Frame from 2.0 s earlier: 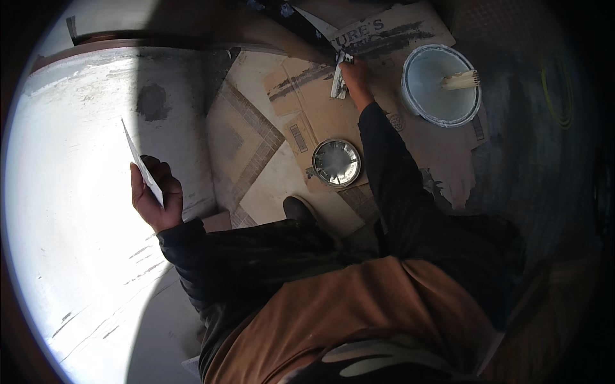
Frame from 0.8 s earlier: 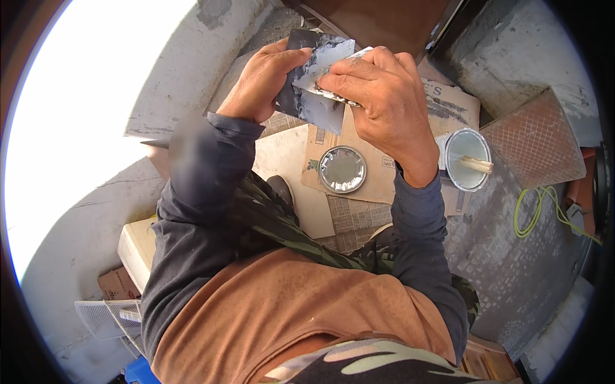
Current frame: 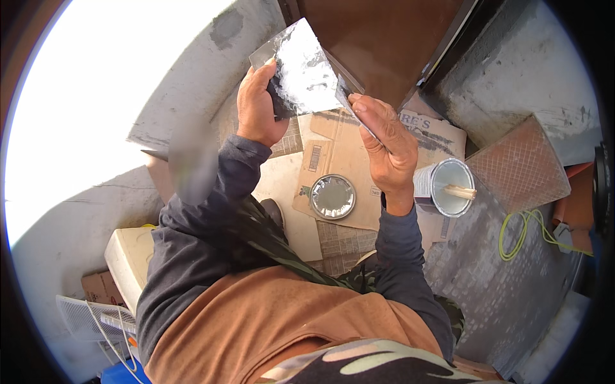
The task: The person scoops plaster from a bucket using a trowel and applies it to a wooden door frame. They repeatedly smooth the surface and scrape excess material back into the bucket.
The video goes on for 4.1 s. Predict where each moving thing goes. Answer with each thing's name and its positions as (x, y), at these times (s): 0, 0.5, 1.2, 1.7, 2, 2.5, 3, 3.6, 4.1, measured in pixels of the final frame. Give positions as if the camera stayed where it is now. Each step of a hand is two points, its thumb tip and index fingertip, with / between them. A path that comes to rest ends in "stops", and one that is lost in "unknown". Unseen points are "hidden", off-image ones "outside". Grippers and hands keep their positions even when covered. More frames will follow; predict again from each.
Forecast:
metal scraper blade with a smooth dark grip edge: (296, 70) (302, 71) (295, 67) (304, 76) (295, 65) (427, 108) (465, 146) (440, 167) (436, 158)
metal scraper blade with a plaster-crusted grip edge: (354, 106) (383, 107) (396, 106) (372, 109) (411, 113) (454, 146) (470, 199) (483, 203) (450, 190)
left hand: (267, 64)/(282, 59) (290, 65)/(286, 59) (282, 62)/(278, 57) (289, 70)/(284, 61) (275, 61)/(273, 52) (416, 91)/(421, 90) (461, 132)/(455, 138) (439, 158)/(433, 154) (432, 151)/(424, 144)
right hand: (365, 127)/(355, 103) (395, 124)/(398, 99) (421, 116)/(420, 98) (377, 118)/(374, 108) (435, 113)/(430, 101) (459, 167)/(450, 155) (466, 205)/(472, 187) (478, 214)/(487, 203) (452, 210)/(456, 196)

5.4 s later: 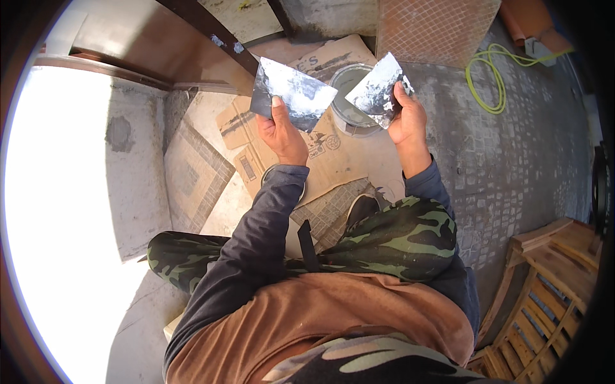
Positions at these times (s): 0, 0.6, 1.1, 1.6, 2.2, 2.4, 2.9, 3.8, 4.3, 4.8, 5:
metal scraper blade with a smooth dark grip edge: (291, 94) (372, 99) (387, 91) (371, 71) (335, 88) (343, 100) (311, 104) (353, 103) (330, 111) (349, 108) (343, 108)
metal scraper blade with a plaster-crusted grip edge: (381, 91) (411, 91) (403, 101) (393, 108) (403, 100) (357, 122) (386, 90) (422, 106) (381, 115) (390, 104) (401, 103)
left hand: (279, 99)/(280, 91) (364, 119)/(367, 99) (388, 111)/(390, 87) (372, 94)/(366, 73) (309, 87)/(320, 85) (334, 102)/(340, 104) (283, 102)/(294, 102) (335, 108)/(344, 110) (308, 105)/(318, 109) (337, 120)/(333, 112) (346, 129)/(341, 118)
right hand: (395, 83)/(391, 78) (413, 97)/(408, 88) (387, 109)/(386, 99) (387, 108)/(394, 89) (397, 103)/(404, 92) (359, 122)/(365, 108) (391, 91)/(395, 85) (423, 111)/(426, 101) (392, 102)/(388, 98) (402, 105)/(394, 107) (404, 106)/(396, 108)

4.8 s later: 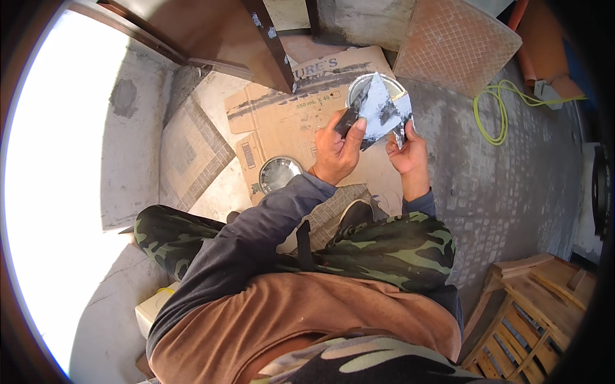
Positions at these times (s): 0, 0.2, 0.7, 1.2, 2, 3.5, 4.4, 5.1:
metal scraper blade with a smooth dark grip edge: (371, 111) (366, 109) (366, 102) (382, 118) (327, 105) (336, 94) (316, 99) (354, 99)
metal scraper blade with a plaster-crusted grip edge: (402, 117) (412, 118) (404, 142) (411, 110) (392, 84) (439, 73) (409, 76) (440, 80)
wooden stirring stick: (398, 100) (398, 100) (398, 100) hidden hidden (389, 90) (379, 100) (383, 89)
left hand: (358, 119)/(355, 112) (365, 130)/(362, 118) (362, 109)/(362, 107) (354, 110)/(368, 115) (305, 96)/(316, 96) (327, 85)/(324, 96) (304, 90)/(307, 92) (344, 94)/(346, 95)
right hand: (412, 120)/(404, 120) (414, 121)/(406, 122) (418, 133)/(407, 132) (404, 119)/(403, 111) (393, 79)/(394, 80) (440, 69)/(446, 66) (413, 71)/(419, 65) (446, 83)/(455, 80)

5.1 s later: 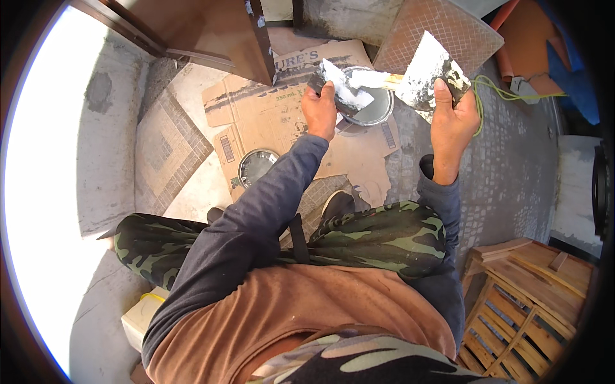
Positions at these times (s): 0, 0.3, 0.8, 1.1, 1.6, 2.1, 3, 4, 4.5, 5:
metal scraper blade with a smooth dark grip edge: (340, 88) (340, 84) (338, 83) (328, 81) (337, 80) (336, 67) (328, 68) stops
metal scraper blade with a plaster-crusted grip edge: (431, 74) (419, 77) (407, 75) (406, 77) (392, 78) (368, 73) (378, 85) (406, 76) (390, 89) (399, 88)
wooden stirring stick: (377, 80) (377, 79) (377, 83) (372, 86) (374, 91) (370, 98) stops
left hand: (330, 83)/(332, 84) (334, 80)/(336, 83) (320, 72)/(322, 77) (321, 68)/(314, 70) (328, 65)/(318, 64) (315, 56)/(323, 58) (318, 63)/(315, 54) (315, 61)/(311, 51) stops
right hand: (438, 78)/(445, 75) (421, 83)/(429, 81) (412, 78)/(418, 79) (412, 81)/(419, 77) (400, 81)/(405, 76) (387, 86)/(376, 76) (389, 99)/(376, 93) (420, 72)/(420, 65) (396, 99)/(402, 89) (398, 99)/(401, 89)

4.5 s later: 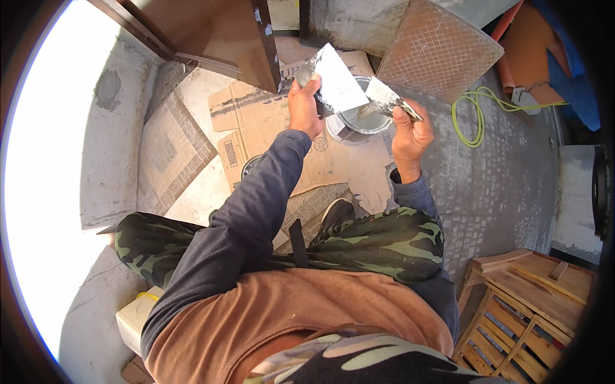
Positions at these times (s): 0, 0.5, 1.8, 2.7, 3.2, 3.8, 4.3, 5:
metal scraper blade with a smooth dark grip edge: (332, 82) (333, 78) (332, 86) (361, 92) (388, 98) (394, 109) (393, 117) (395, 107)
metal scraper blade with a plaster-crusted grip edge: (389, 101) (398, 100) (377, 122) (388, 113) (398, 109) (413, 102) (427, 105) (413, 96)
left hand: (318, 75)/(315, 69) (317, 73)/(313, 67) (323, 84)/(320, 91) (359, 93)/(358, 85) (385, 114)/(385, 98) (378, 121)/(394, 105) (381, 130)/(398, 116) (382, 116)/(395, 100)
right hand: (395, 111)/(401, 101) (398, 111)/(401, 101) (384, 109)/(379, 108) (384, 122)/(389, 111) (387, 116)/(385, 110) (419, 110)/(416, 104) (431, 114)/(428, 107) (406, 112)/(403, 105)

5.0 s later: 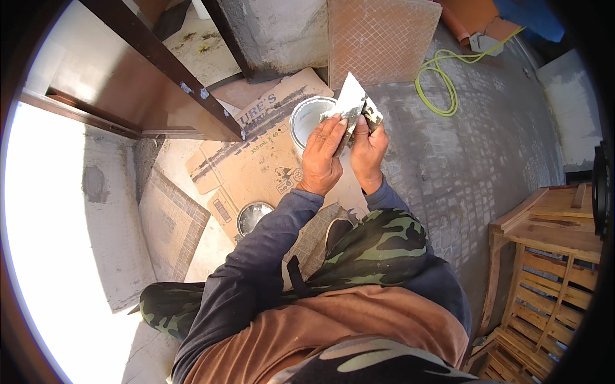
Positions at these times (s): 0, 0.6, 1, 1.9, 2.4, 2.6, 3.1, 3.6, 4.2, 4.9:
metal scraper blade with a smooth dark grip edge: (343, 121) (323, 126) (327, 116) (311, 94) (295, 141) (287, 151) (281, 139) (302, 121) (335, 134) (264, 162)
metal scraper blade with a plaster-crusted grip edge: (358, 101) (334, 129) (372, 105) (368, 116) (308, 138) (322, 120) (330, 123) (340, 151) (344, 115) (345, 133)
left hand: (335, 134)/(339, 115) (317, 139)/(312, 116) (324, 133)/(324, 112) (303, 110)/(301, 96) (298, 147)/(297, 149) (282, 146)/(288, 149) (261, 128)/(264, 119) (303, 135)/(295, 125) (320, 143)/(321, 126) (255, 153)/(260, 150)
right hand: (356, 120)/(353, 114) (341, 116)/(327, 119) (376, 117)/(367, 107) (360, 130)/(363, 120) (310, 150)/(309, 131) (327, 129)/(330, 120) (336, 133)/(331, 121) (349, 139)/(337, 136) (345, 135)/(348, 126) (327, 114)/(336, 111)

